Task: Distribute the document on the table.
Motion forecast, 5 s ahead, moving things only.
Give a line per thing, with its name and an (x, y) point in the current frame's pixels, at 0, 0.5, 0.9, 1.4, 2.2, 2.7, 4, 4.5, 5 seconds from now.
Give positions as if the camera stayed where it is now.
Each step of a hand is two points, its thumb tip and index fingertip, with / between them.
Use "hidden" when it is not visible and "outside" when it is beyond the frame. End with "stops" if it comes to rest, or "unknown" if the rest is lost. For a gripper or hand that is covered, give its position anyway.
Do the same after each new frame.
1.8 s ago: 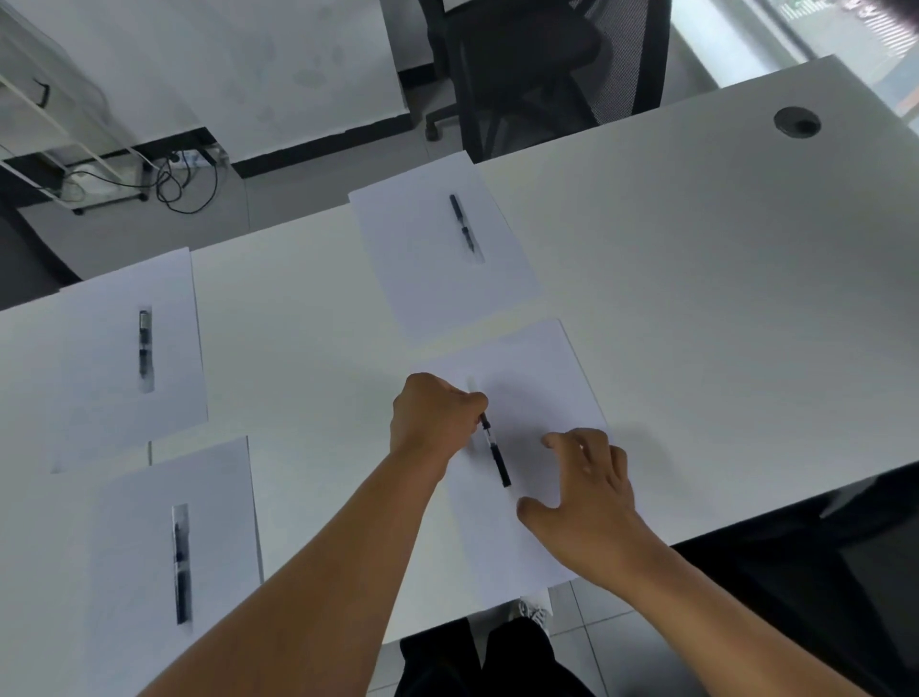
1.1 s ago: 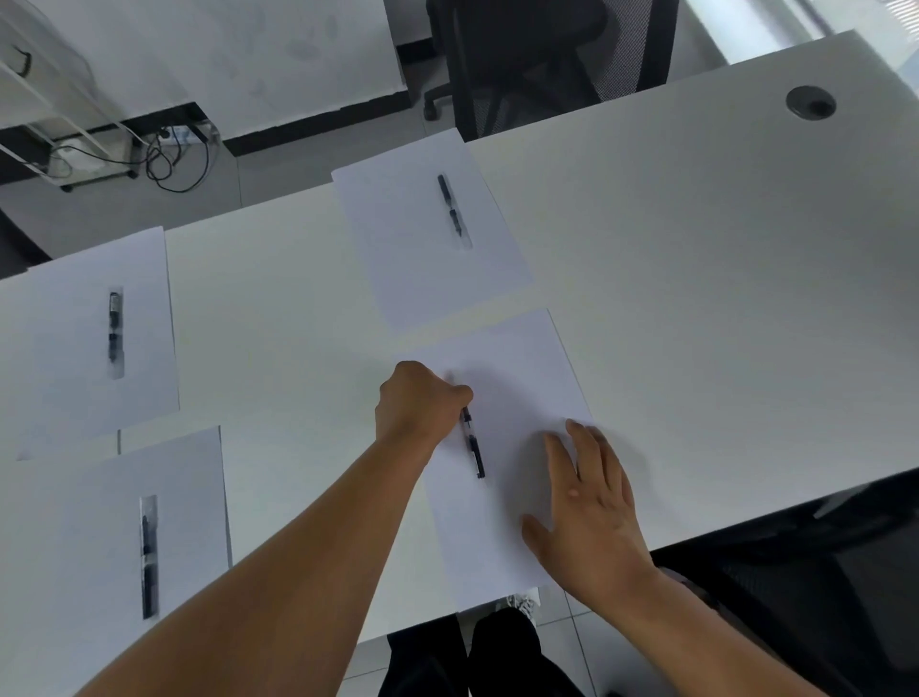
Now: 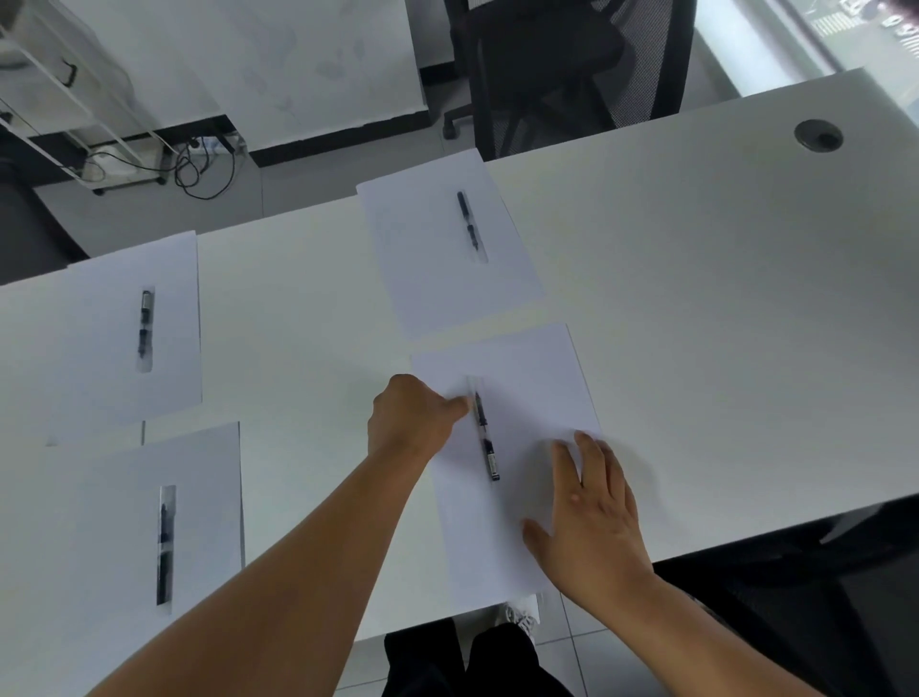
left hand: (465, 399)/(440, 419) (447, 381)/(435, 393) (63, 313)/(58, 253) unknown
right hand: (523, 512)/(559, 435) (499, 467)/(547, 386) (236, 331)/(299, 171) unknown

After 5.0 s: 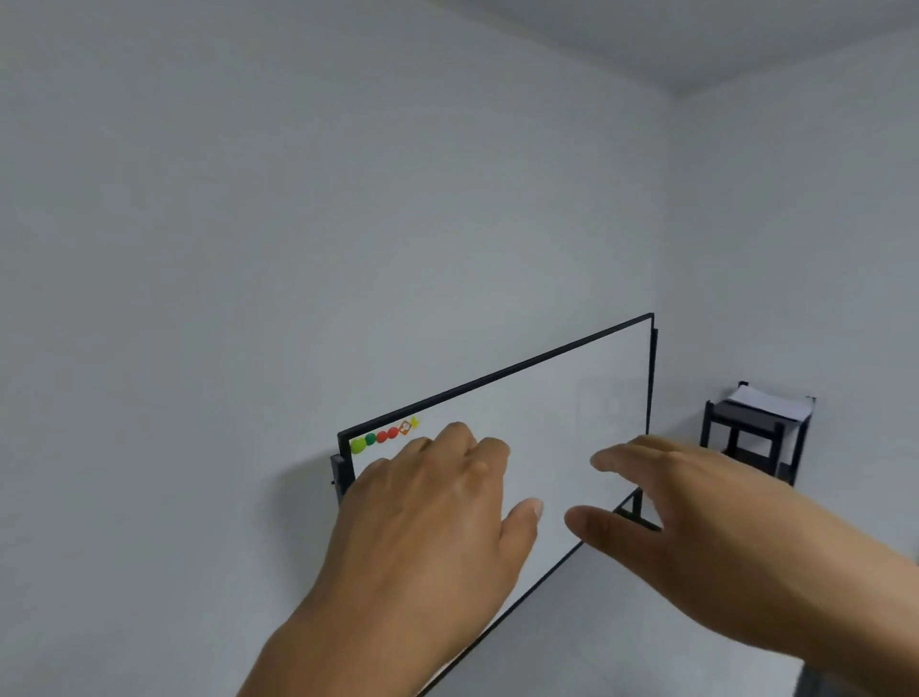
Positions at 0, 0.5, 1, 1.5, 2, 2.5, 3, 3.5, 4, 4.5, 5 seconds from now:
left hand: (540, 487)/(504, 455) (574, 393)/(560, 373) (612, 355)/(608, 350) (668, 323)/(664, 322) (753, 304)/(748, 302) (847, 297)/(845, 277) (878, 288)/(876, 274) (868, 289)/(852, 283) (821, 294)/(803, 291) (785, 305)/(768, 306) (773, 343)/(759, 348)
right hand: (573, 500)/(574, 435) (595, 397)/(617, 399) (627, 350)/(649, 358) (679, 316)/(702, 321) (761, 300)/(783, 302) (837, 292)/(865, 292) (873, 276)/(895, 277) (875, 282)/(874, 278) (827, 286)/(820, 287) (794, 295)/(777, 298) (777, 331)/(760, 338)

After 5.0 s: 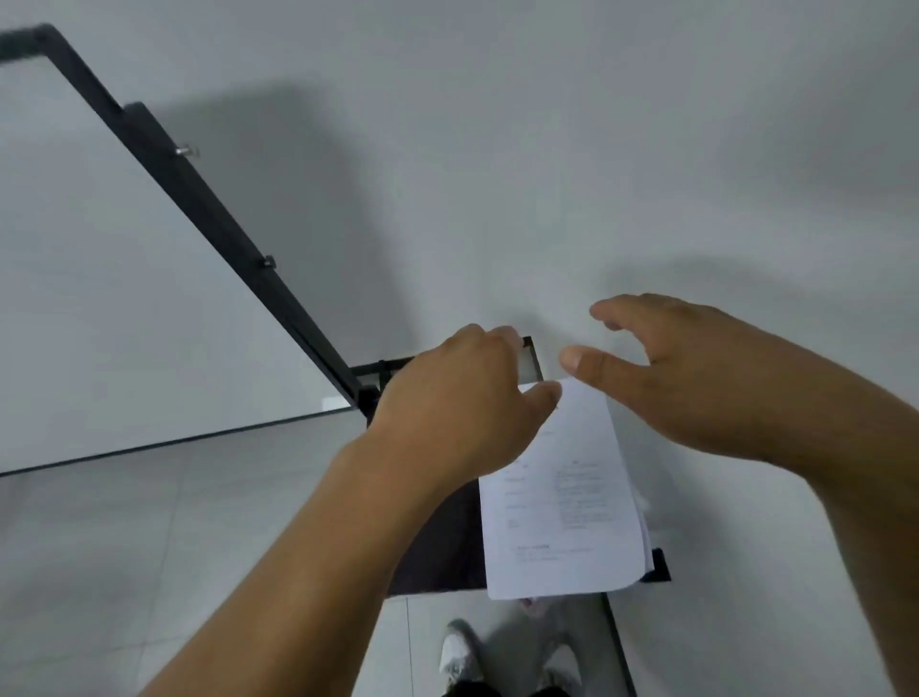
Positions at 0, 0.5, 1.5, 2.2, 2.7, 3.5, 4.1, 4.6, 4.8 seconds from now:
stack of printed documents: (563, 496) (563, 496) (559, 479) (557, 490) (554, 490) (548, 477) (506, 393) (325, 368) (102, 401)
left hand: (554, 374)/(516, 348) (523, 454)/(506, 432) (497, 441)/(497, 457) (513, 454)/(495, 438) (501, 456)/(491, 437) (490, 443)/(488, 428) (427, 354)/(416, 325) (176, 300)/(93, 251) outside
right hand: (563, 341)/(585, 300) (542, 446)/(565, 417) (574, 445)/(616, 424) (569, 442)/(609, 417) (565, 446)/(602, 410) (587, 445)/(588, 412) (578, 347)/(575, 302) (463, 264)/(422, 184) (283, 240)/(176, 121)

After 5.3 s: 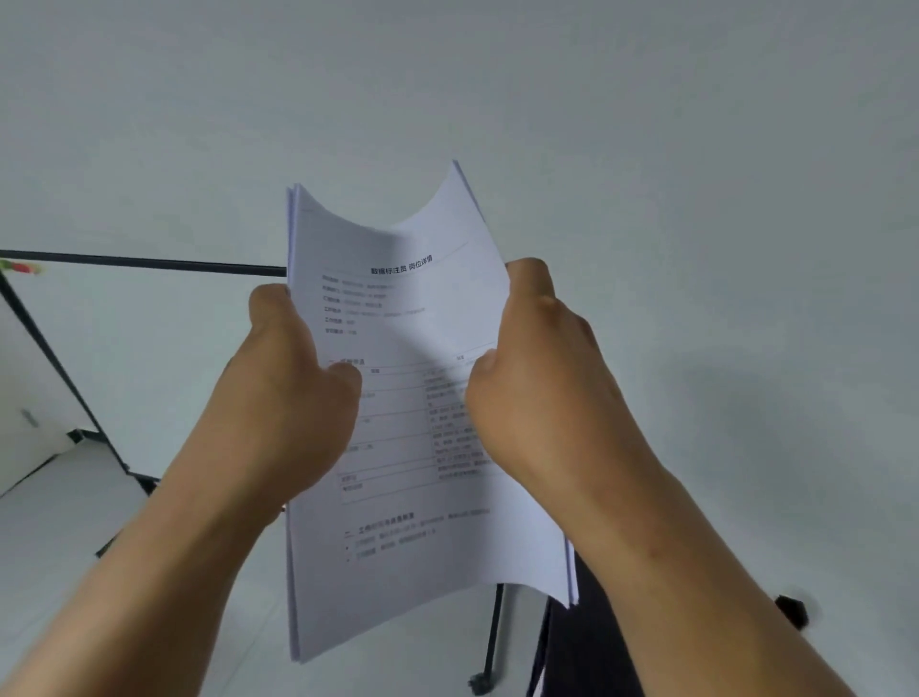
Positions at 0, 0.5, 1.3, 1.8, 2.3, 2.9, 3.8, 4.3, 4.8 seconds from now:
stack of printed documents: (414, 410) (39, 356) outside outside outside outside outside outside outside
left hand: (330, 347)/(302, 321) outside outside outside outside outside outside outside outside
right hand: (507, 360)/(495, 313) (161, 278)/(121, 232) outside outside outside outside outside outside outside

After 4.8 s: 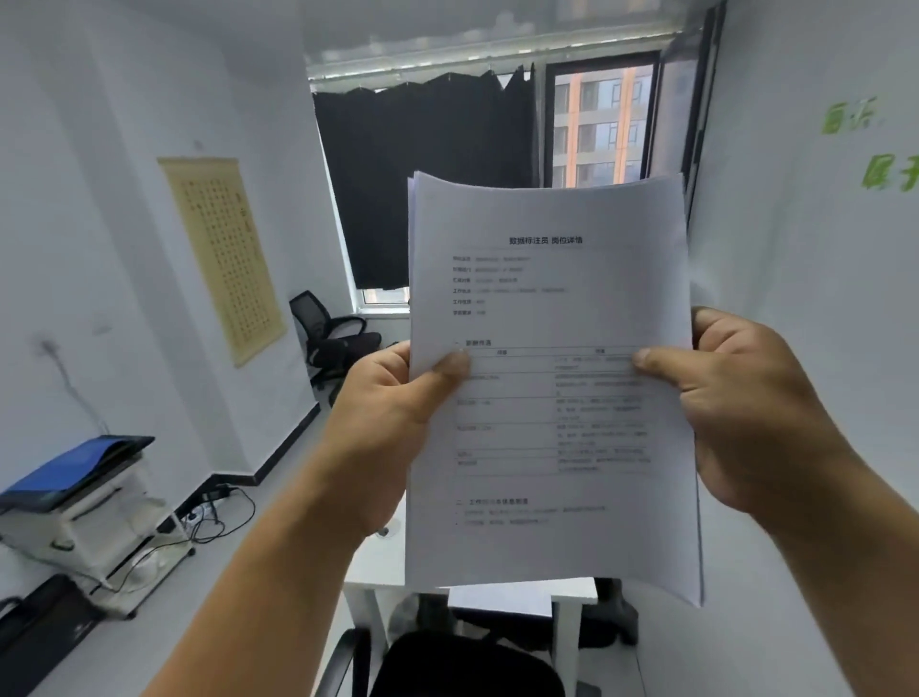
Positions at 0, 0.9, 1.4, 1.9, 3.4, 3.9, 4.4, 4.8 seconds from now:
stack of printed documents: (553, 385) (443, 375) (440, 429) (468, 491) (469, 568) (468, 566) (466, 572) (426, 576)
single stapled document: hidden hidden hidden hidden (469, 531) (469, 533) (467, 539) (482, 547)
left hand: (462, 364)/(475, 355) (384, 370)/(405, 367) (395, 425)/(408, 423) (428, 480)/(435, 479) (430, 545)/(444, 549) (429, 543)/(441, 545) (427, 548)/(439, 553) (422, 549)/(434, 553)
right hand: (637, 358)/(621, 335) (493, 365)/(477, 350) (481, 414)/(469, 400) (502, 474)/(508, 462) (515, 546)/(511, 545) (515, 548)/(512, 546) (514, 554)/(511, 557) (525, 554)/(522, 560)

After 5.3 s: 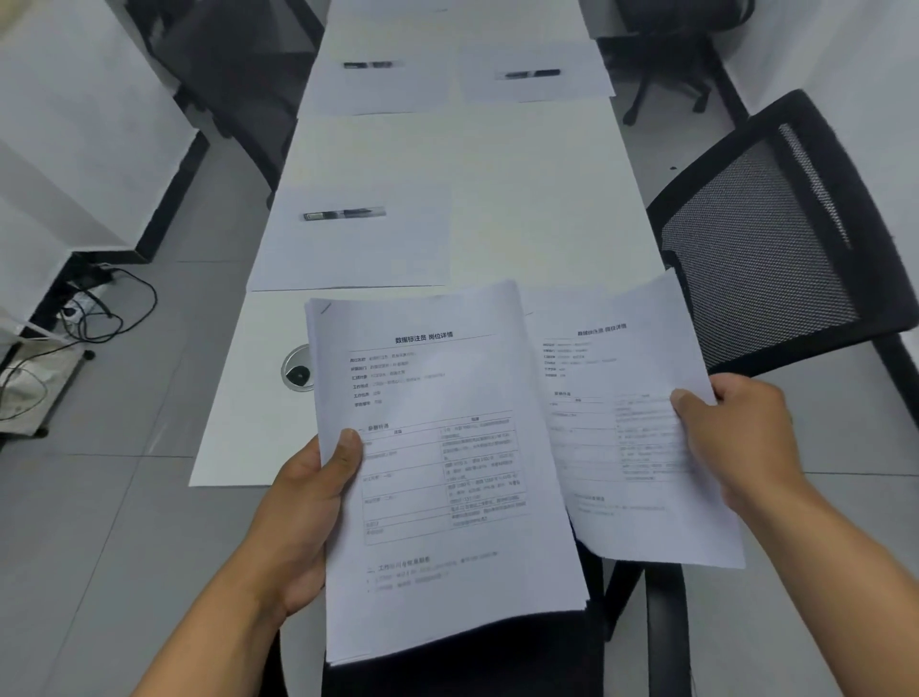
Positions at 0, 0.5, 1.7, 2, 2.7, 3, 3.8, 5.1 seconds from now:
stack of printed documents: (442, 467) (451, 464) (493, 464) (495, 504) hidden hidden hidden hidden
single stapled document: (632, 424) (627, 404) (754, 309) (754, 309) hidden hidden hidden hidden
left hand: (356, 428)/(386, 424) (363, 422)/(396, 418) (381, 405)/(419, 401) (322, 395)/(385, 387) unknown
right hand: (681, 393)/(679, 411) (672, 375)/(684, 400) (644, 348)/(602, 396) (649, 403)/(620, 374) unknown

